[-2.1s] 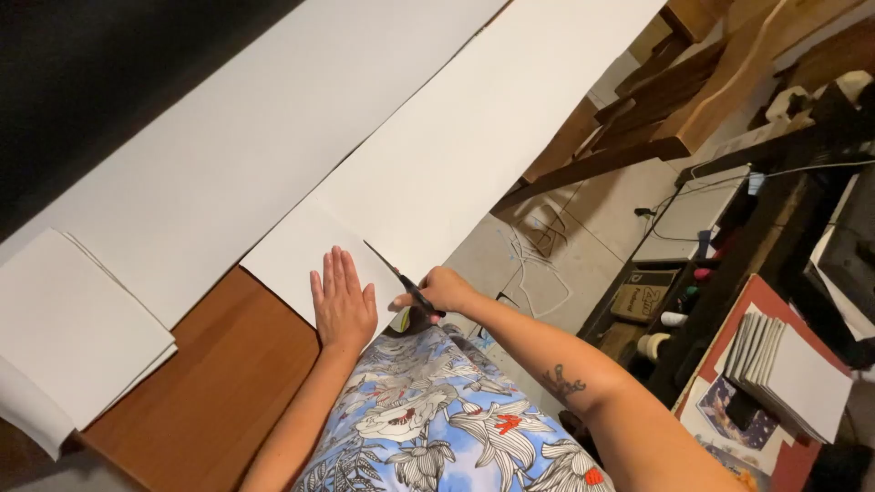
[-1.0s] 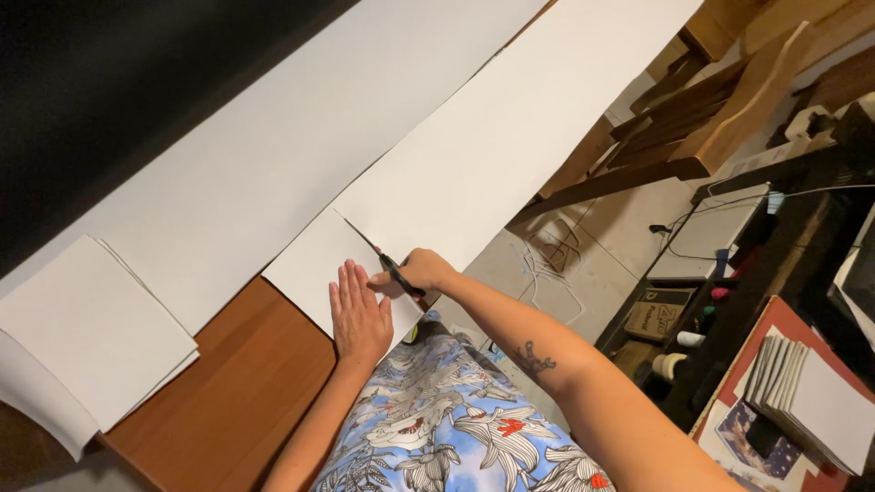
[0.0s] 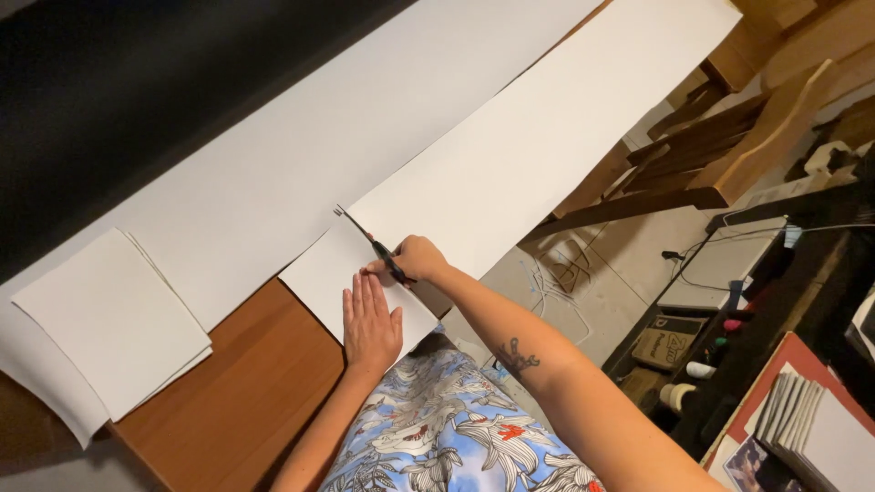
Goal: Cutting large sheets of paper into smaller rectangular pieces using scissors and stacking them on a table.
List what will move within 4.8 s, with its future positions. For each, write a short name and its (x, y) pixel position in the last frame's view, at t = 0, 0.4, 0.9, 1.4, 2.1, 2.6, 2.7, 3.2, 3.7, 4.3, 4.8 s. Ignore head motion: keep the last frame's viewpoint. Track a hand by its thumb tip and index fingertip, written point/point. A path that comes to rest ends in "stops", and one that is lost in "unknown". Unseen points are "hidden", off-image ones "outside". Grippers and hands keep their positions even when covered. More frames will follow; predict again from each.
black-handled scissors: (380, 250) (368, 233) (392, 268) (388, 306) (478, 200) (454, 214) (452, 213) (448, 214) (490, 203) (531, 294) (526, 278)
white paper template rectangle: (354, 283) (354, 284) (366, 291) (208, 243) (422, 230) (424, 239) (423, 240) (417, 239) (419, 232) (415, 228) (422, 223)
left hand: (401, 308)/(374, 277) (398, 306)/(373, 274) (349, 305)/(331, 300) (192, 260)/(139, 241) (406, 247)/(379, 239) (397, 259)/(370, 248) (397, 258)/(368, 247) (404, 256)/(372, 251) (424, 255)/(394, 227) (469, 251)/(456, 220) (471, 247)/(457, 217)
right hand: (381, 268)/(390, 275) (380, 258)/(388, 256) (390, 280)/(398, 259) (368, 320)/(388, 304) (454, 218)/(470, 201) (450, 229)/(450, 210) (451, 230)/(449, 211) (447, 232)/(444, 214) (475, 227)/(489, 203) (536, 313)/(545, 313) (523, 297)/(538, 303)

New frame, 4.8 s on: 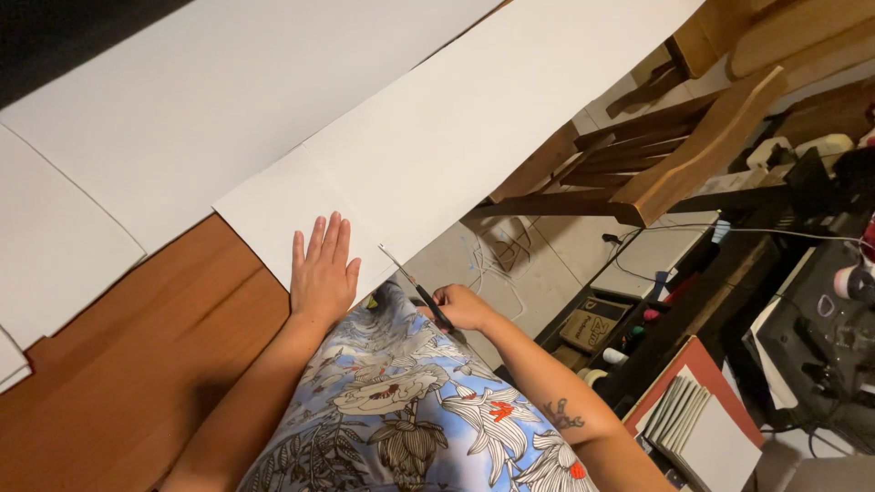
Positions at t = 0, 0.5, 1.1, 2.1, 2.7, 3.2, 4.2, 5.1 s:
black-handled scissors: (424, 294) (424, 297) (417, 280) (399, 257) (382, 230) (371, 219) (340, 186) (345, 234)
white paper template rectangle: (301, 230) (308, 233) (315, 229) (306, 230) (314, 228) (315, 228) (311, 229) (317, 245)
left hand: (359, 259)/(346, 223) (364, 261)/(351, 225) (367, 259)/(354, 224) (365, 263)/(349, 226) (370, 260)/(352, 222) (371, 263)/(351, 225) (371, 264)/(351, 228) (308, 263)/(286, 257)
right hand: (416, 316)/(435, 320) (421, 321)/(436, 324) (407, 304)/(431, 312) (387, 279)/(413, 288) (370, 249)/(393, 258) (353, 235)/(383, 228) (338, 198)/(354, 221) (346, 254)/(361, 228)

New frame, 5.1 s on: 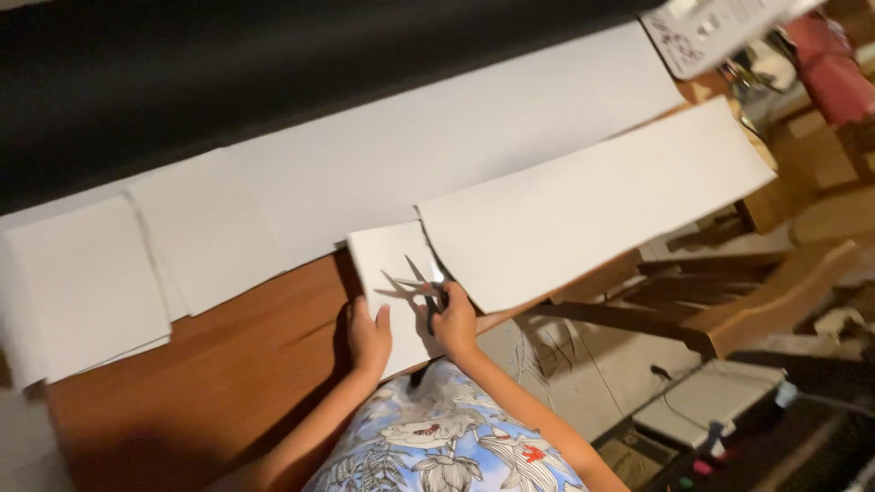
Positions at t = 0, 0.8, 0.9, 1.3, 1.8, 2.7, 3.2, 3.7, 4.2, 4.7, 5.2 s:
black-handled scissors: (427, 290) (230, 225) (283, 221) (532, 245) (522, 249) (500, 249) (464, 267) (527, 287) (534, 373) (499, 346) (499, 347)
long white paper strip: (602, 205) (602, 205) (602, 205) (602, 205) (602, 205) (599, 207) (586, 217) (615, 203) stops
white paper template rectangle: (396, 294) (190, 214) (238, 208) (481, 246) (473, 252) (467, 257) (434, 276) (437, 270) (433, 262) stops
cut white paper rectangle: hidden hidden (163, 214) (222, 238) stops
left hand: (385, 307)/(367, 298) (195, 259)/(145, 249) (197, 262)/(151, 243) (406, 276)/(407, 269) (423, 251)/(419, 250) (454, 264)/(442, 265) (388, 283)/(392, 282) (448, 291)/(436, 264) (475, 291)/(471, 262) stops
right hand: (423, 306)/(441, 288) (252, 243)/(250, 225) (296, 238)/(293, 209) (532, 258)/(534, 243) (508, 266)/(518, 252) (507, 271)/(514, 253) (474, 288)/(481, 270) (512, 313)/(525, 298) (530, 389)/(540, 395) (502, 370)/(508, 377) (504, 370)/(509, 379)

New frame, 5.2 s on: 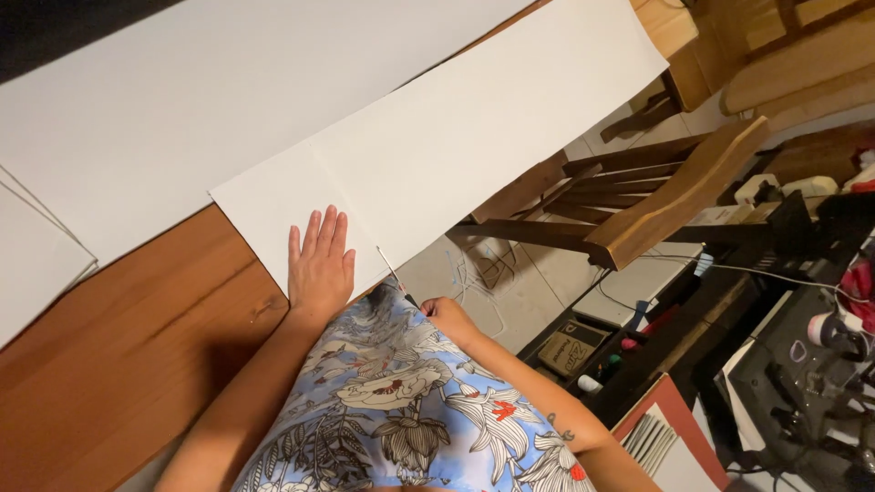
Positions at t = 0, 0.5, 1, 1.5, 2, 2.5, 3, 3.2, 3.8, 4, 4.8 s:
black-handled scissors: (407, 295) (398, 281) (393, 270) (385, 258) (370, 240) (359, 222) (350, 208) (343, 200) (331, 185) (321, 174) (335, 207)
white paper template rectangle: (293, 225) (296, 219) (297, 216) (296, 217) (294, 218) (297, 221) (297, 216) (296, 217) (295, 217) (294, 218) (253, 223)
left hand: (353, 251)/(343, 215) (352, 250)/(337, 212) (353, 251)/(334, 213) (351, 250)/(333, 211) (349, 253)/(328, 212) (350, 252)/(322, 212) (349, 250)/(323, 212) (348, 250)/(323, 213) (348, 252)/(323, 216) (349, 254)/(323, 216) (209, 227)/(170, 215)
right hand: (414, 318)/(422, 326) (401, 301)/(411, 309) (398, 289)/(404, 304) (365, 277)/(402, 289) (363, 259)/(378, 275) (360, 244)/(366, 258) (354, 223)/(358, 239) (341, 220)/(348, 232) (330, 207)/(338, 220) (302, 198)/(336, 214) (316, 222)/(337, 217)

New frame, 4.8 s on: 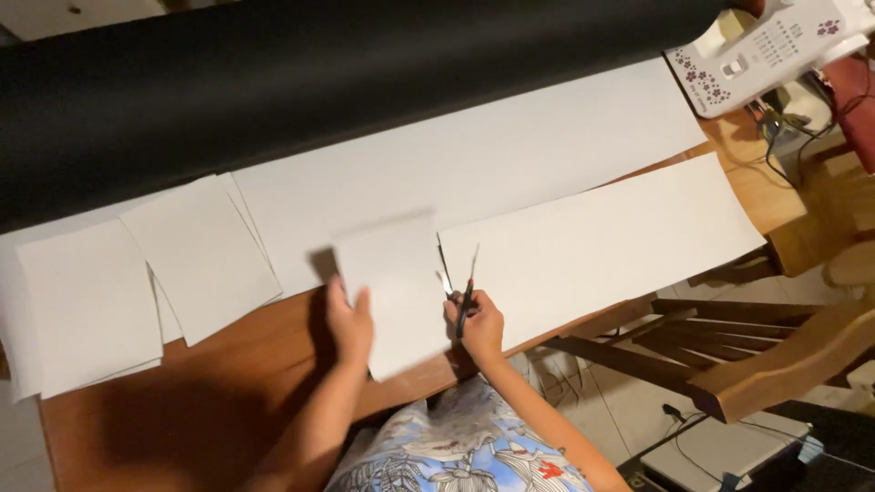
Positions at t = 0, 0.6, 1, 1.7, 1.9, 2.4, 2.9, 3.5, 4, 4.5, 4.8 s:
black-handled scissors: (462, 297) (440, 290) (503, 273) (487, 271) (485, 273) (480, 278) (552, 305) (524, 374) (515, 369) (529, 364) (528, 355)
long white paper strip: (602, 253) (602, 253) (583, 264) (621, 255) stops
white paper template rectangle: (394, 294) (303, 220) (363, 249) (456, 298) (455, 297) (450, 297) (462, 289) (455, 281) stops
left hand: (363, 289)/(337, 273) (278, 220)/(260, 209) (338, 256)/(316, 241) (385, 297)/(400, 285) (385, 295)/(401, 284) (385, 295)/(398, 287) (480, 314)/(471, 281) (501, 321)/(494, 288) stops
right hand: (444, 306)/(460, 305) (456, 315)/(465, 293) (454, 278)/(471, 274) (483, 290)/(496, 270) (484, 292)/(496, 271) (479, 294)/(493, 274) (530, 325)/(544, 324) (526, 404)/(529, 408) (518, 393)/(524, 401) (526, 389)/(535, 404) (514, 376)/(534, 394)

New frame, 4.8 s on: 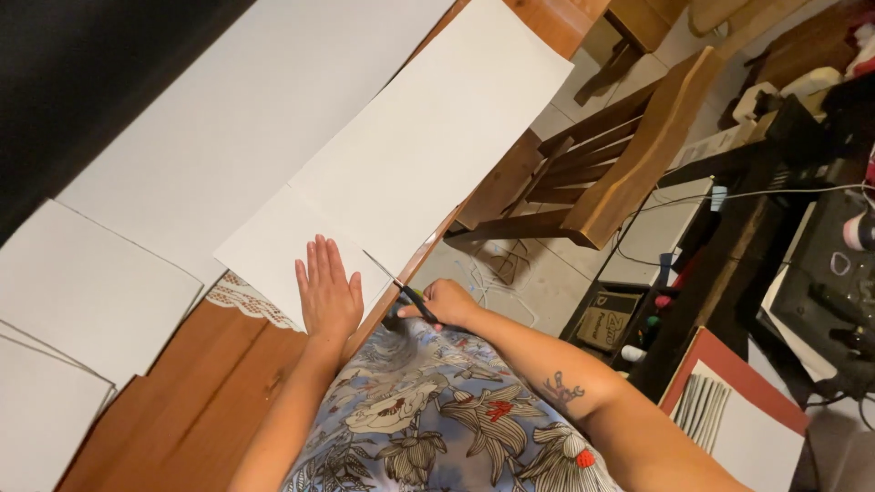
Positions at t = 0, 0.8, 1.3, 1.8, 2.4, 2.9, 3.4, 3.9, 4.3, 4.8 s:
black-handled scissors: (406, 290) (380, 269) (367, 259) (352, 249) (336, 234) (315, 219) (303, 211) (320, 215) (303, 227) (330, 247)
white paper template rectangle: (294, 260) (295, 261) (293, 261) (294, 262) (290, 260) (294, 261) (294, 268) (307, 281) (193, 285) (94, 287)
left hand: (356, 272)/(332, 242) (356, 273)/(326, 244) (353, 275)/(321, 245) (353, 276)/(319, 246) (353, 275)/(315, 247) (356, 276)/(316, 251) (359, 276)/(317, 248) (295, 306)/(248, 307) (167, 324)/(113, 322) (89, 312)/(43, 328)
right hand: (400, 318)/(430, 320) (373, 298)/(399, 300) (365, 285)/(384, 294) (358, 272)/(367, 284) (344, 252)/(355, 268) (319, 235)/(331, 249) (291, 238)/(328, 241) (332, 244)/(342, 237) (281, 247)/(295, 235) (318, 273)/(333, 260)

